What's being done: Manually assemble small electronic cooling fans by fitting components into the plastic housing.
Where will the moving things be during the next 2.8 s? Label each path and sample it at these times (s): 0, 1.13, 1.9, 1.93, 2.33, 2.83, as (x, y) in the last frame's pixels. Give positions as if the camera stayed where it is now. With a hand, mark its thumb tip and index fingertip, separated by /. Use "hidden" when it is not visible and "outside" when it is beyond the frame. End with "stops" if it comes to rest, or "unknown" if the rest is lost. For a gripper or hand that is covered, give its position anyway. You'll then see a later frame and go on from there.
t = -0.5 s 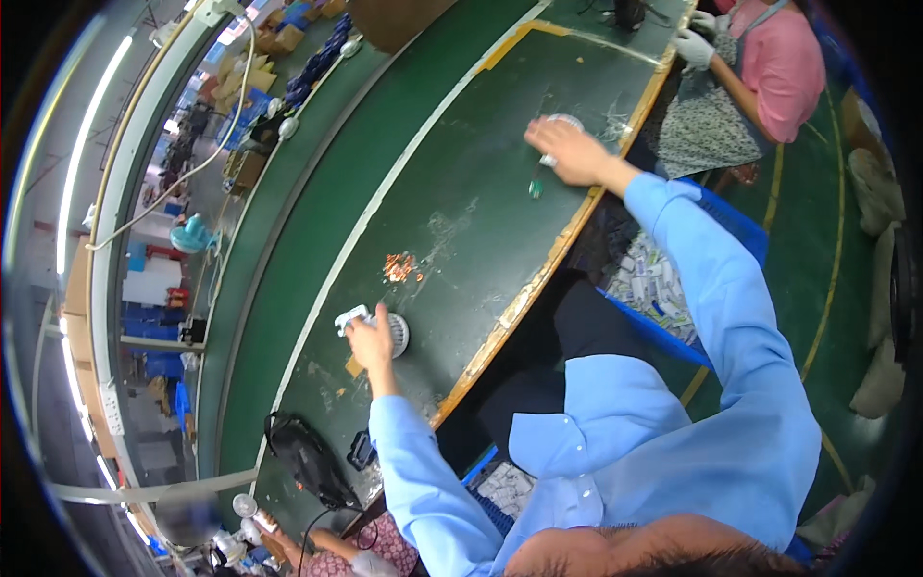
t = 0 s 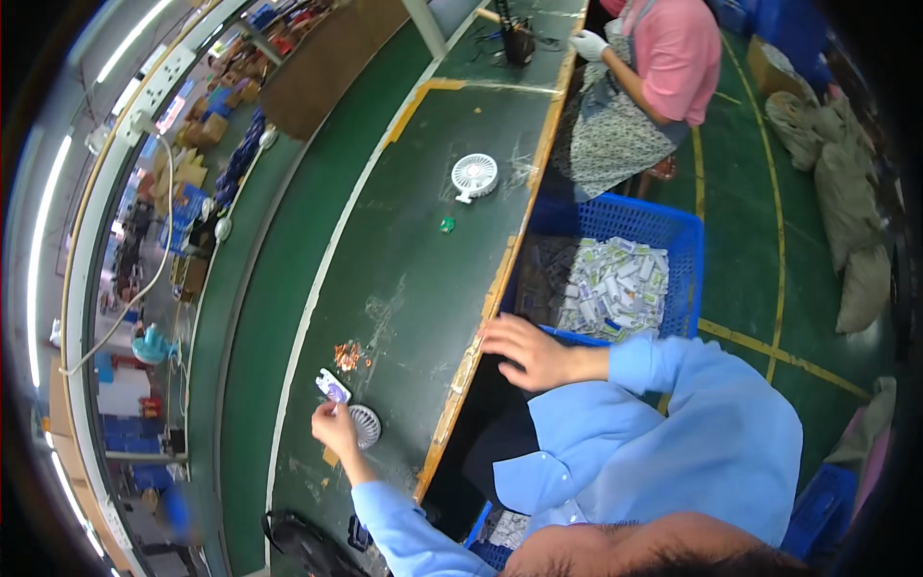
white handheld fan with open battery housing: (350, 411) (544, 461) (557, 462) (557, 462) (551, 460) (542, 451)
left hand: (338, 405)/(332, 406) (537, 470)/(529, 447) (542, 456)/(543, 444) (541, 455)/(542, 444) (539, 454)/(533, 450) (547, 460)/(541, 463)
right hand: (505, 365)/(484, 345) (566, 439)/(561, 450) (542, 458)/(549, 463) (542, 456)/(549, 461) (537, 454)/(551, 461) (546, 466)/(560, 469)

